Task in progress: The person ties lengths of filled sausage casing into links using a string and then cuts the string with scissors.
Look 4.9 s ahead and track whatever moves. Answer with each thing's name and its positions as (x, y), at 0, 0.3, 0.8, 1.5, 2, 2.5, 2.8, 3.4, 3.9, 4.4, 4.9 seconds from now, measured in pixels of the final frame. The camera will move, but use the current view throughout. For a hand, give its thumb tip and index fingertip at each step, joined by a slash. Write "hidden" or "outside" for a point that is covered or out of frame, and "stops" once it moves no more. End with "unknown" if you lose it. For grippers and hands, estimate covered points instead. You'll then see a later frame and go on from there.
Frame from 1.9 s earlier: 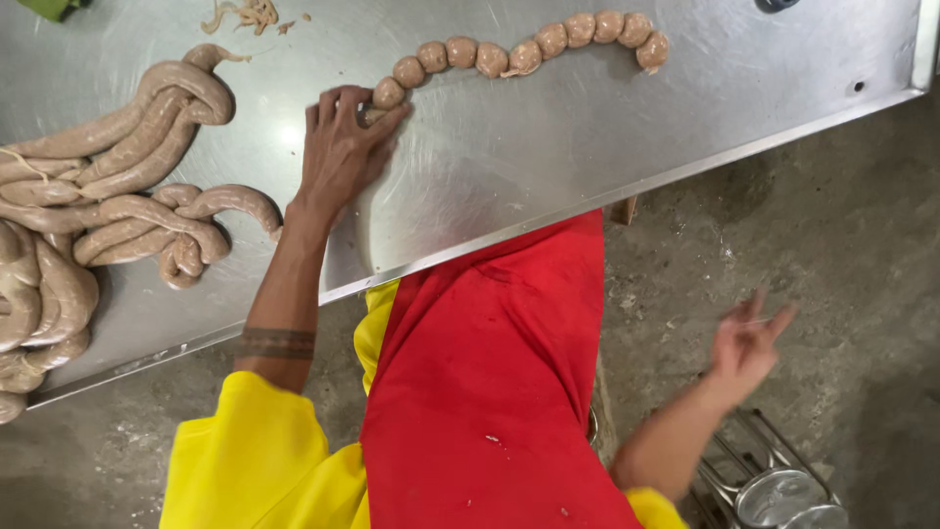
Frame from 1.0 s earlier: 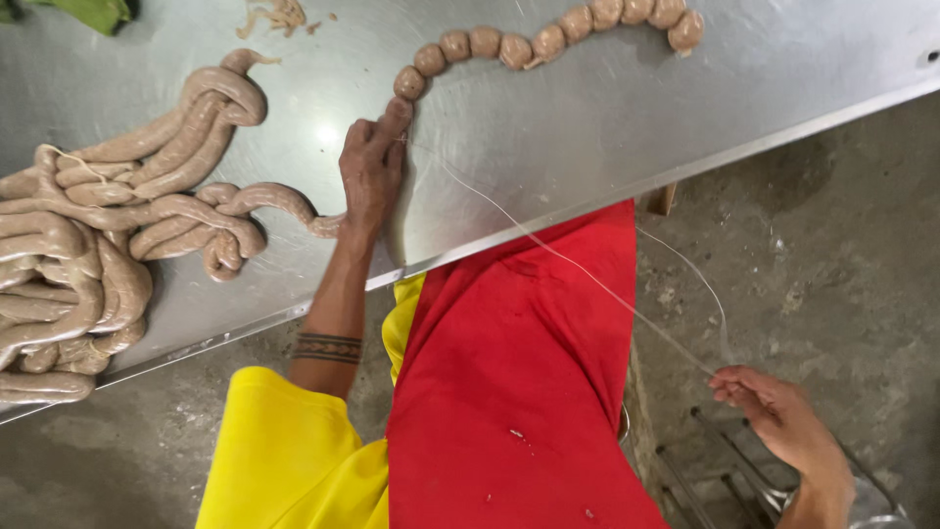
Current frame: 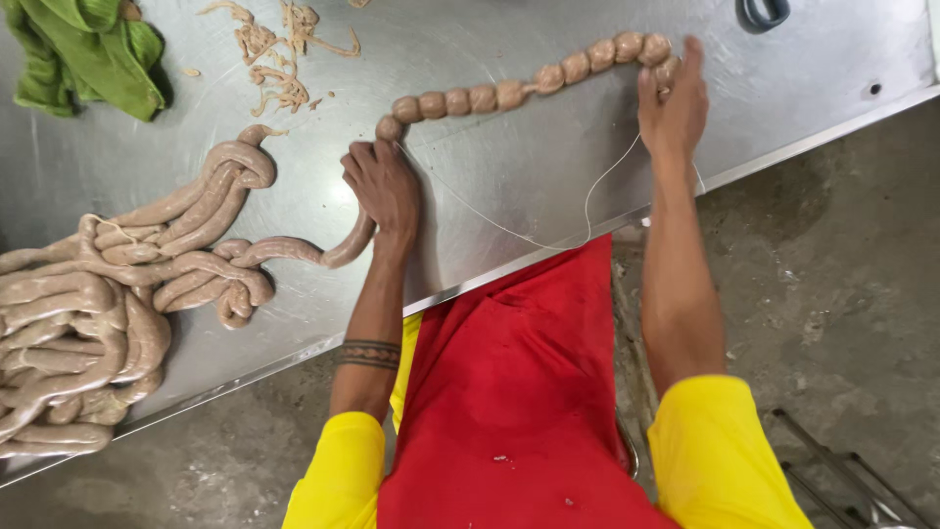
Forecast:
chain of tied sausage links: (529, 87) (537, 82) (527, 90) (508, 92) (510, 97) (525, 93) (528, 94) (502, 109) (528, 92) (502, 82) (519, 90)
long filled sausage casing: (316, 254) (306, 251) (306, 250) (286, 250) (296, 247) (289, 244) (270, 238) (285, 254) (285, 233) (281, 233) (300, 230)
thin white string: (566, 245) (588, 260) (570, 139) (676, 360) (547, 184) (593, 258) (724, 349) (700, 283) (502, 237) stops
dark-handled scissors: (761, 12) (761, 12) (761, 12) (761, 12) (761, 12) (761, 12) (761, 12) (761, 12) outside (399, 237) (691, 101)
left hand: (393, 150)/(388, 153) (388, 125)/(381, 135) (392, 186)/(390, 187) (363, 165)/(365, 163) (349, 172)/(359, 159) (397, 166)/(390, 129) (388, 126)/(395, 120) (378, 185)/(351, 155) (378, 206)/(368, 197) (370, 210)/(368, 206) (408, 195)/(383, 161)
right hand: (643, 85)/(688, 48) (718, 363)/(710, 365) (670, 44)/(687, 6) (731, 404)/(727, 397) (629, 28)/(628, 7) (754, 355)/(741, 325) (769, 365)/(752, 365) (818, 232)/(817, 237) (751, 3)/outside (452, 242)/(437, 267) (679, 133)/(696, 131)

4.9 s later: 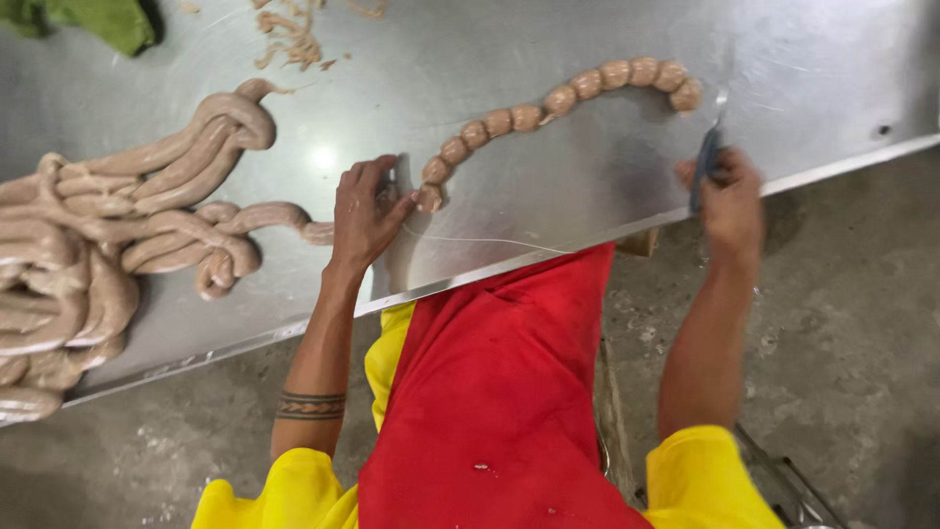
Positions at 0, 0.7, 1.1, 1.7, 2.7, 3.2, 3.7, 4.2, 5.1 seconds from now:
chain of tied sausage links: (543, 110) (247, 201) hidden hidden hidden hidden hidden hidden hidden
long filled sausage casing: (294, 217) (274, 316) (274, 316) (471, 185) (472, 153) (470, 70) (480, 54) (465, 75) (450, 63)
thin white string: (499, 241) (499, 241) (499, 241) (499, 241) (499, 241) (595, 232) (632, 196) (632, 210) (546, 188)
dark-handled scissors: (711, 150) hidden hidden (797, 1) stops
left hand: (416, 198)/(395, 159) (201, 166)/(167, 106) unknown
right hand: (683, 173)/(697, 174) (737, 147)/(746, 141) (416, 192)/(414, 164) (653, 212)/(661, 196) (642, 114)/(648, 101) (620, 293)/(603, 285) (728, 204)/(728, 207) (712, 256)/(693, 243) (572, 217)/(563, 209)

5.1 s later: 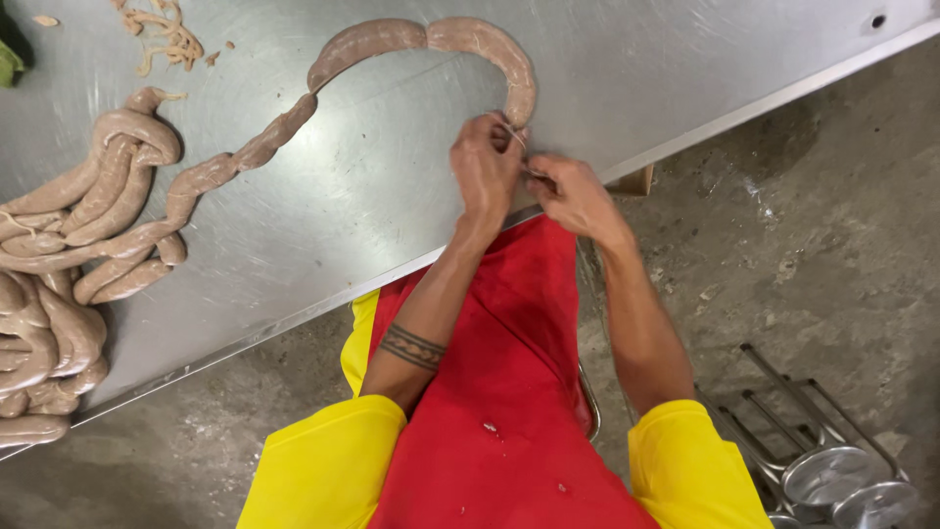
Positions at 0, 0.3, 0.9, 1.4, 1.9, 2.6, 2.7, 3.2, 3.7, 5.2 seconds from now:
long filled sausage casing: (370, 38) (395, 24) (366, 63) (360, 139) (381, 150) (378, 108) (381, 110) (368, 138) (390, 98) (409, 80)
thin white string: (521, 150) (633, 157) (617, 140) hidden hidden (511, 187) (373, 178) stops
left hand: (520, 133)/(504, 123) (567, 122)/(561, 123) (265, 216)/(245, 217) (340, 281)/(283, 261) (362, 194)/(324, 166) (345, 186)/(301, 151) (335, 224)/(297, 204) (358, 239)/(307, 206) (350, 205)/(336, 191) outside
right hand: (541, 186)/(532, 177) (695, 174)/(685, 170) (789, 141)/(794, 144) (533, 62)/(526, 28) (533, 57)/(519, 32) (608, 56)/(628, 47) (557, 78)/(581, 22) (468, 87)/(444, 39) (339, 164)/(310, 114) (556, 41)/(563, 1)

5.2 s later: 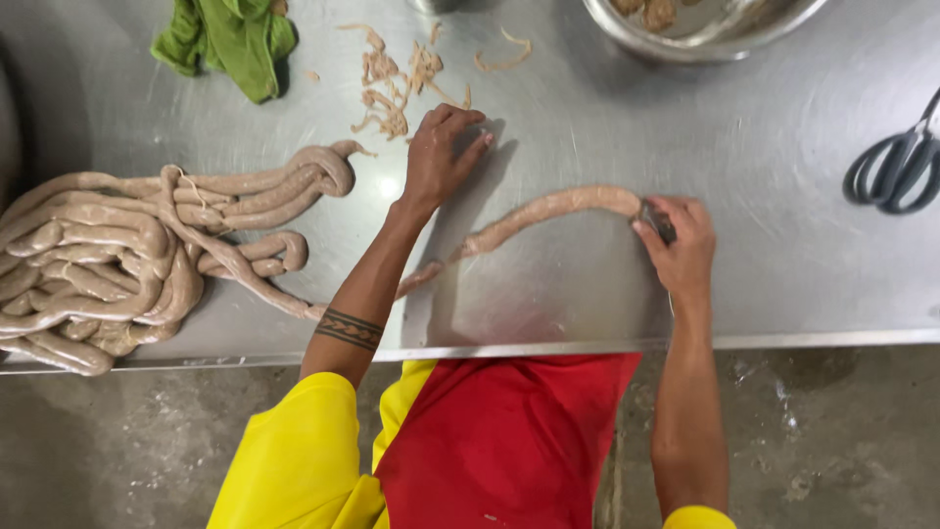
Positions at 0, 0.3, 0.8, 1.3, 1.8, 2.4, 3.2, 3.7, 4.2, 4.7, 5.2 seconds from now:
long filled sausage casing: (521, 216) (537, 204) (531, 201) (512, 209) (512, 209) (512, 209) (519, 168) (547, 217) (547, 217) (583, 202) (571, 203)
steel bowl of meat filling: (702, 21) (702, 21) (702, 21) (702, 21) (702, 21) (702, 21) (799, 99) (821, 13) (821, 13) hidden hidden
small metal pricking pin: hidden hidden hidden hidden hidden hidden outside (618, 26) (666, 157) (707, 267) (607, 234)
left hand: (500, 145)/(494, 123) (560, 226)/(536, 164) (543, 215)/(524, 159) (514, 15)/outside (370, 11)/outside (344, 24)/outside (527, 209)/(519, 173) outside (642, 36)/(641, 34) (597, 230)/(598, 183) (583, 214)/(583, 202)
right hand: (636, 224)/(651, 200) (633, 211)/(640, 190) (580, 192)/(598, 150) (647, 229)/(676, 200) (637, 229)/(666, 201) (726, 111)/(712, 124) (858, 183)/(859, 178) (789, 198)/(770, 190) (759, 217)/(762, 210) (705, 267)/(711, 246) (631, 228)/(636, 223)

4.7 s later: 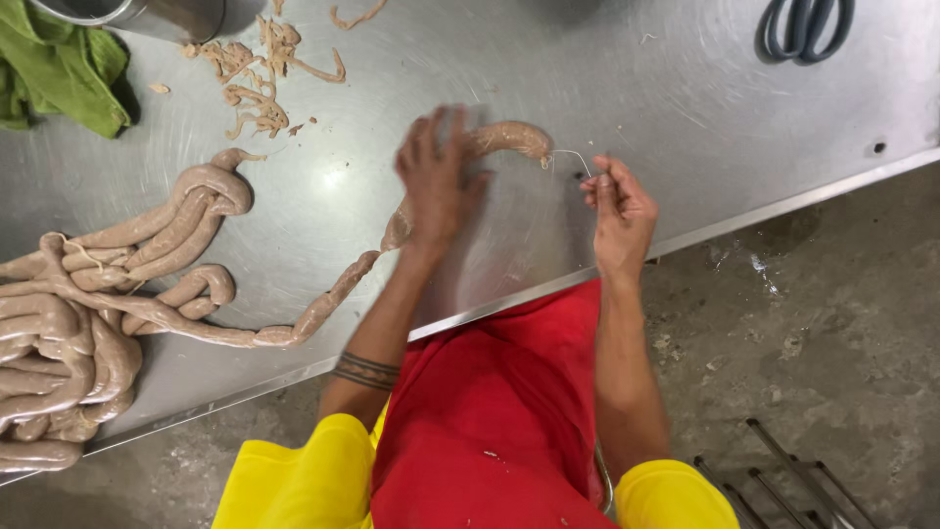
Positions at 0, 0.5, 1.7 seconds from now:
long filled sausage casing: (473, 144) (466, 147) (428, 161)
small metal pricking pin: (602, 179) (501, 173) hidden
left hand: (485, 175)/(463, 127) (468, 161)/(465, 148) (448, 187)/(423, 140)
right hand: (599, 180)/(600, 156) (515, 163)/(517, 156) (424, 19)/outside

